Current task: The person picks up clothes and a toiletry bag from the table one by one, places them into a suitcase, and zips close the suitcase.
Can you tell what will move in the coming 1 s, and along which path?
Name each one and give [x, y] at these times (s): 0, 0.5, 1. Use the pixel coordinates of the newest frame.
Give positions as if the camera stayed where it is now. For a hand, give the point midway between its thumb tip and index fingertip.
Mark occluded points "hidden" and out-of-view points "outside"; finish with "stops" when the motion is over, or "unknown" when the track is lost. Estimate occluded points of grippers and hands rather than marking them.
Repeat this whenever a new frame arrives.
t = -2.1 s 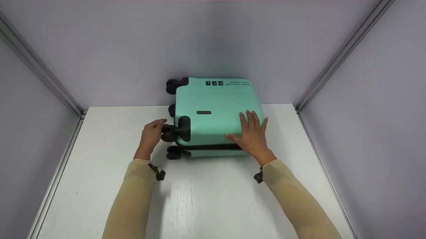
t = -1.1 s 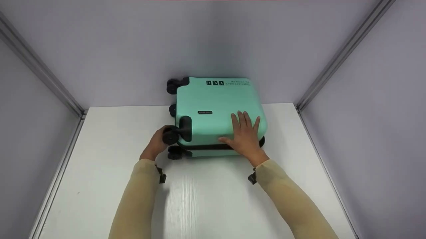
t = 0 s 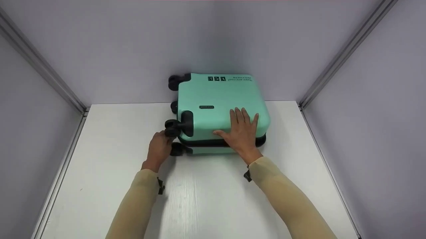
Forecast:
left hand: [173, 138] [177, 145] [178, 145]
right hand: [222, 120] [221, 121] [241, 118]

